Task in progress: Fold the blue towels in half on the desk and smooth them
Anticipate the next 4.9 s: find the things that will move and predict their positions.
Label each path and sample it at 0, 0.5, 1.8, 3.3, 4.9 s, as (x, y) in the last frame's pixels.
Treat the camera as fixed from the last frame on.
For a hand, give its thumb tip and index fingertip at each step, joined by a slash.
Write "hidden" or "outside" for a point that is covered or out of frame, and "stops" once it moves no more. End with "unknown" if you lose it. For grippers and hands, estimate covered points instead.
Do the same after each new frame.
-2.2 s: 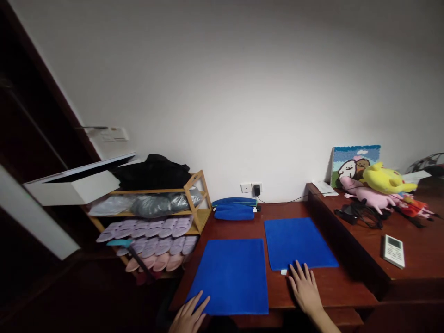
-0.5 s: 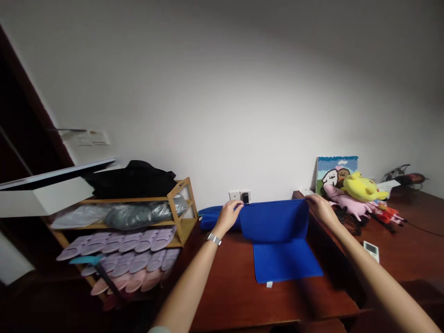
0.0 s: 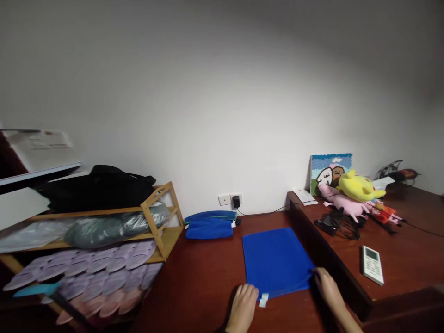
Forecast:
blue towel: (277, 261) (279, 263) (277, 231) stops
blue towel: (209, 229) (209, 229) (209, 229) (180, 243) outside
left hand: (253, 288)/(260, 290) (250, 301)/(256, 298) (184, 296)/(183, 291) (165, 289)/(170, 288) outside
right hand: (316, 272)/(311, 270) (313, 286)/(311, 281) (265, 236)/(270, 228) (217, 160)/(220, 159) unknown

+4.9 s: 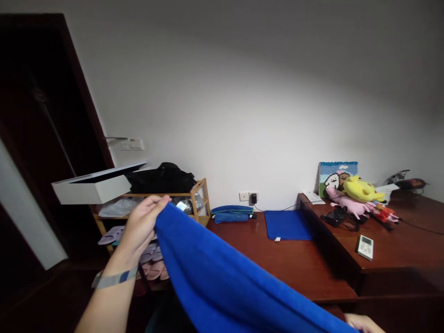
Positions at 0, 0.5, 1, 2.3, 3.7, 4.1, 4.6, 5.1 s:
blue towel: (232, 291) (261, 276) (254, 251) (254, 272) (258, 269) stops
left hand: (171, 198)/(166, 203) (193, 215)/(191, 219) (188, 251)/(187, 255) (199, 260)/(205, 258) (216, 253)/(215, 244) (215, 253)/(213, 244) stops

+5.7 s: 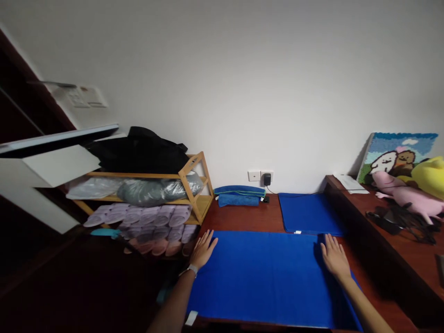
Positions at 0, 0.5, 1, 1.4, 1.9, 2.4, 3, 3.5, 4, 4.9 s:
left hand: (215, 239)/(212, 230) (209, 278)/(210, 260) (210, 277)/(211, 260) (208, 276)/(208, 258) (221, 243)/(218, 232) (221, 243)/(218, 231) (222, 244)/(217, 232) (222, 243)/(216, 231) (222, 243)/(216, 232) (212, 240)/(211, 229)
right hand: (321, 245)/(326, 236) (212, 283)/(216, 263) (307, 281)/(308, 264) (354, 293)/(351, 272) (255, 247)/(257, 235) (325, 248)/(326, 237) (262, 244)/(264, 231) (304, 245)/(307, 236) (325, 247)/(328, 237) (263, 239)/(265, 225)

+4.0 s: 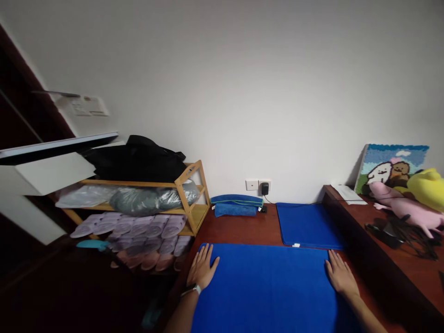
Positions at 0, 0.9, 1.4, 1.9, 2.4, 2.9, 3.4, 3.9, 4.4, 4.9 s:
left hand: (217, 258)/(211, 245) (207, 254)/(207, 243) (207, 253)/(206, 243) (205, 252)/(206, 242) (204, 257)/(205, 245) stops
right hand: (327, 263)/(330, 252) (261, 255)/(263, 239) (241, 261)/(243, 246) (327, 261)/(331, 251) (327, 264)/(330, 253) (247, 265)/(247, 251) (229, 260)/(233, 246) (322, 262)/(326, 251) (328, 264)/(331, 253) (224, 261)/(227, 248)

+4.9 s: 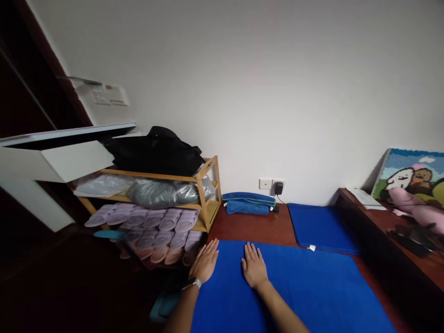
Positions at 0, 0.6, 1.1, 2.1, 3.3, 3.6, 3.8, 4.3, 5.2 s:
left hand: (217, 251)/(220, 239) (217, 250)/(219, 239) (233, 278)/(237, 263) (227, 286)/(229, 267) (228, 285)/(229, 267) (224, 280)/(226, 267) (226, 257)/(229, 252) (231, 250)/(230, 238) (232, 251)/(231, 239)
right hand: (241, 257)/(242, 244) (350, 267)/(350, 258) (267, 280)/(266, 260) (358, 301)/(354, 275) (320, 264)/(314, 249) (258, 262)/(258, 247) (256, 263)/(257, 247) (273, 256)/(273, 243) (300, 253)/(298, 241)

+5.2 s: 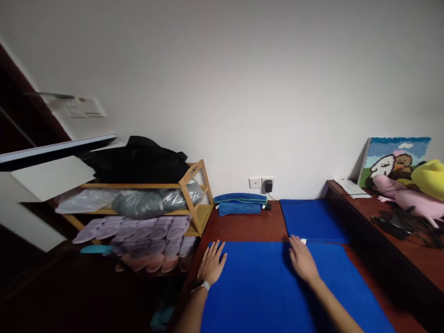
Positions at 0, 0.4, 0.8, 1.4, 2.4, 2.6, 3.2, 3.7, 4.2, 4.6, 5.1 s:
right hand: (291, 250)/(289, 238) (272, 258)/(272, 245) (338, 257)/(339, 247) (301, 251)/(299, 236) (338, 257)/(341, 247) (338, 257)/(341, 247) (244, 257)/(246, 243) (319, 258)/(321, 247) (336, 256)/(338, 246) (315, 250)/(315, 238) (254, 259)/(257, 245)

